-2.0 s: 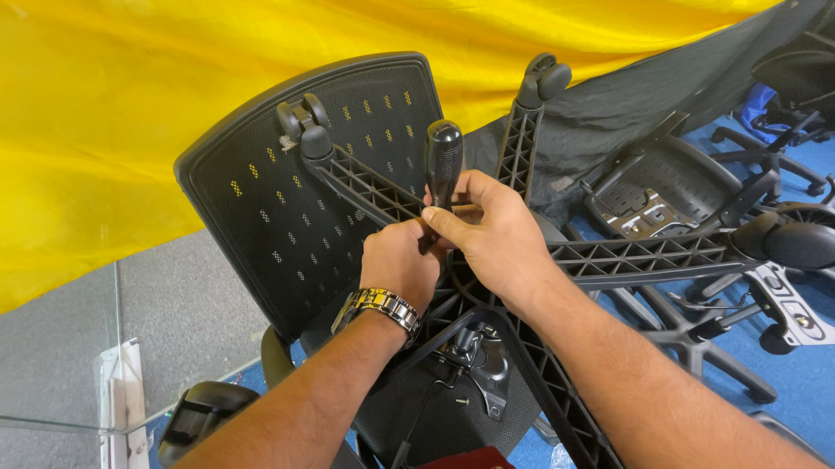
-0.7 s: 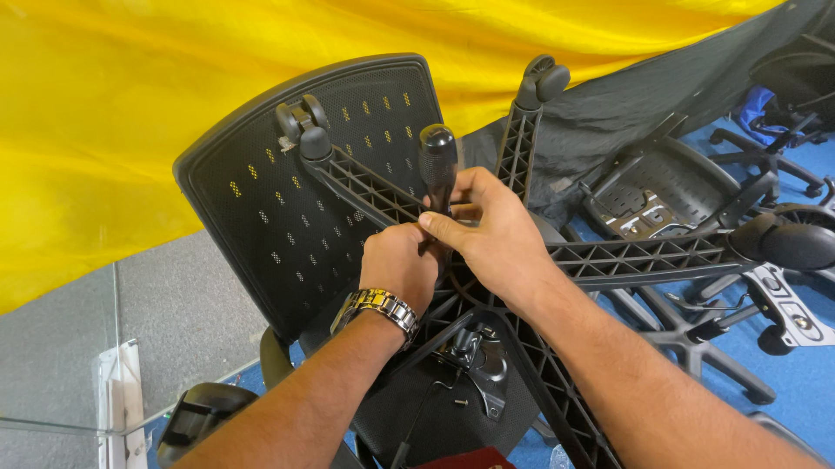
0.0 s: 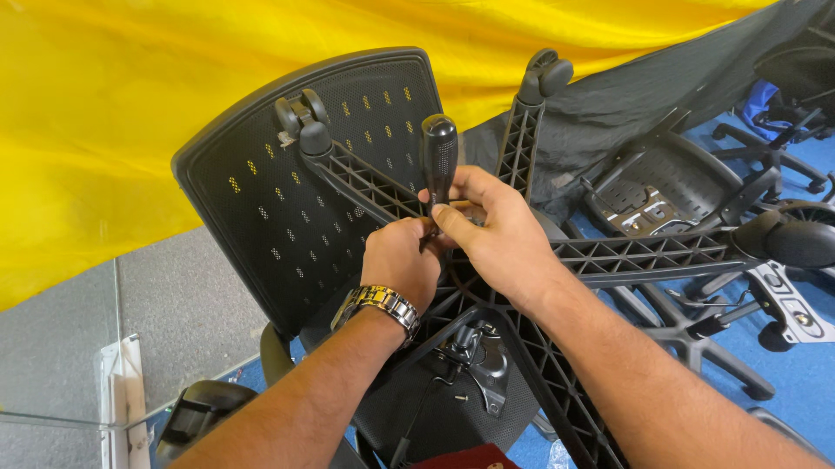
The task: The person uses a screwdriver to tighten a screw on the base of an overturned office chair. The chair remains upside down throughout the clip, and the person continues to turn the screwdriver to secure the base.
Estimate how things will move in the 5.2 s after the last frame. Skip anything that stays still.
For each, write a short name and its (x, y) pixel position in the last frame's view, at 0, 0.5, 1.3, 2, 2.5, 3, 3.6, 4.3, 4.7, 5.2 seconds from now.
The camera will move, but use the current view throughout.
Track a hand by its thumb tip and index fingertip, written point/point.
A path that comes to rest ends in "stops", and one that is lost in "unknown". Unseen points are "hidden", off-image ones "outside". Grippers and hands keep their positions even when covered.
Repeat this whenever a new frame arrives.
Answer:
right hand: (434, 208)/(425, 193) (432, 210)/(424, 194) (434, 211)/(448, 198) (434, 209)/(428, 196) (434, 209)/(427, 194) (432, 214)/(435, 195) (430, 212)/(435, 192) (438, 210)/(426, 188) (436, 215)/(436, 194) (432, 216)/(436, 200)

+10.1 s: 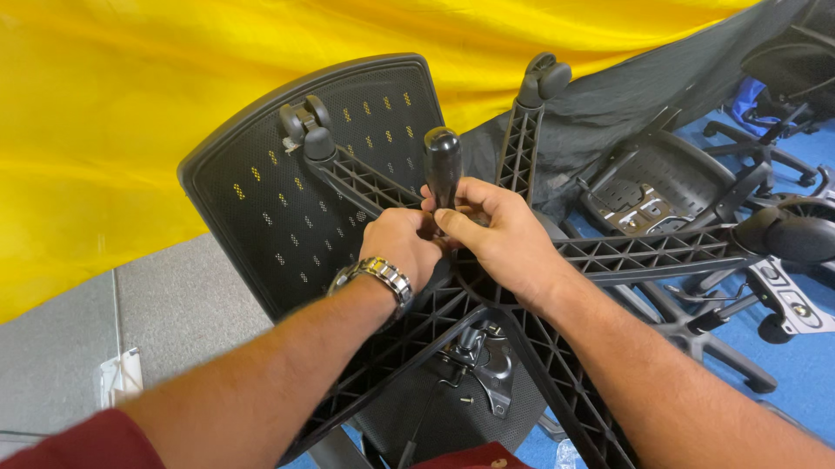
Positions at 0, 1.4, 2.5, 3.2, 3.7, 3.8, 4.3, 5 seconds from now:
black-handled screwdriver: (442, 181) (451, 177) (459, 187) (455, 183) (453, 179) (456, 178) (456, 179) (466, 185)
right hand: (439, 217)/(425, 203) (439, 216)/(433, 197) (439, 224)/(434, 200) (439, 218)/(445, 204) (438, 216)/(434, 199) (436, 215)/(440, 203) (437, 216)/(435, 200) (438, 219)/(433, 198)

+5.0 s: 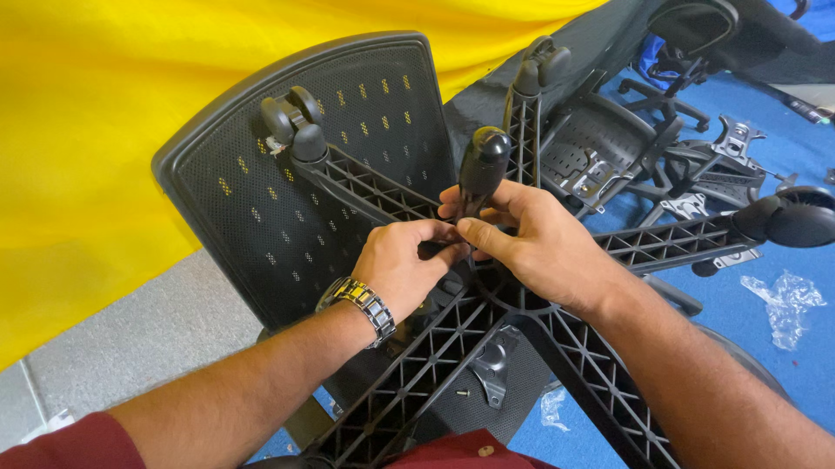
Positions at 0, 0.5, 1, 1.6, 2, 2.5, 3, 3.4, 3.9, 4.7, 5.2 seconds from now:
left hand: (464, 247)/(455, 234) (469, 250)/(458, 236) (469, 248)/(454, 236) (473, 249)/(458, 237) (472, 255)/(460, 243) (477, 259)/(469, 246) (481, 260)/(467, 245) (481, 262)/(469, 247) (479, 254)/(464, 248) (478, 256)/(466, 246) (483, 258)/(465, 242)
right hand: (460, 226)/(445, 201) (451, 231)/(454, 212) (452, 229)/(445, 207) (454, 231)/(450, 210) (461, 230)/(451, 214) (467, 238)/(454, 201) (469, 238)/(458, 226) (481, 236)/(455, 214) (480, 237)/(459, 217) (472, 239)/(458, 227) (469, 241)/(467, 224)

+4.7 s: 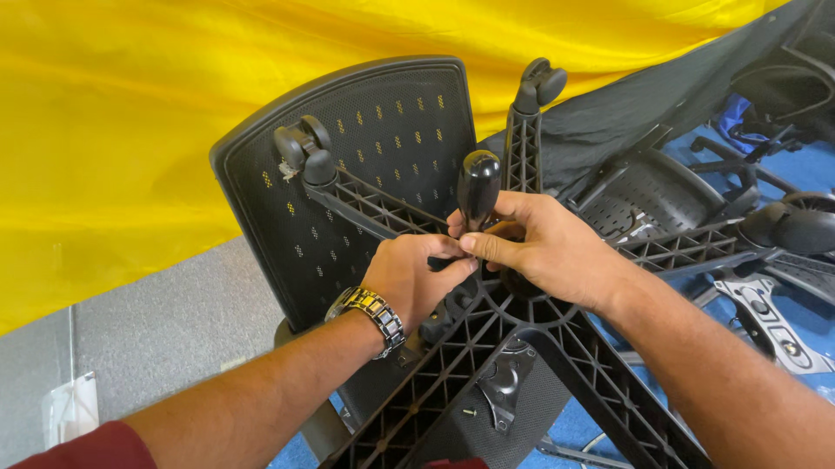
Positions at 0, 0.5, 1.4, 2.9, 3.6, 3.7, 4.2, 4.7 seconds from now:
black-handled screwdriver: (476, 203) (491, 200) (494, 189) (487, 188) (493, 199) (500, 198) (505, 214) (492, 189)
left hand: (474, 262)/(465, 253) (479, 265)/(465, 250) (475, 261)/(465, 249) (475, 248)/(470, 241) (470, 250)/(457, 237) (469, 250)/(458, 240) (474, 265)/(469, 252) (473, 253)/(468, 240)
right hand: (465, 243)/(454, 232) (463, 245)/(464, 230) (462, 237)/(464, 223) (469, 227)/(456, 203) (462, 237)/(453, 223) (465, 237)/(456, 223) (469, 250)/(466, 231) (460, 236)/(479, 218)

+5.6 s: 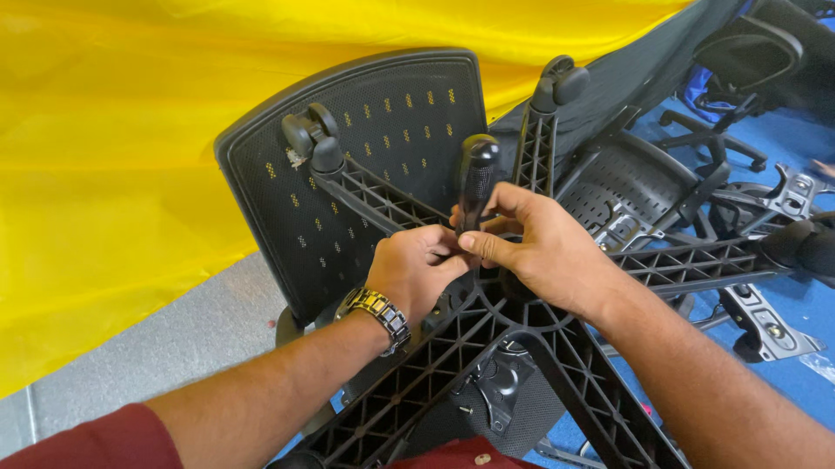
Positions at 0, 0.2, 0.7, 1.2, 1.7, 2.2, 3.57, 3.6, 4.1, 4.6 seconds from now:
black-handled screwdriver: (475, 190) (484, 194) (492, 203) (485, 201) (477, 199) (478, 198) (468, 198) stops

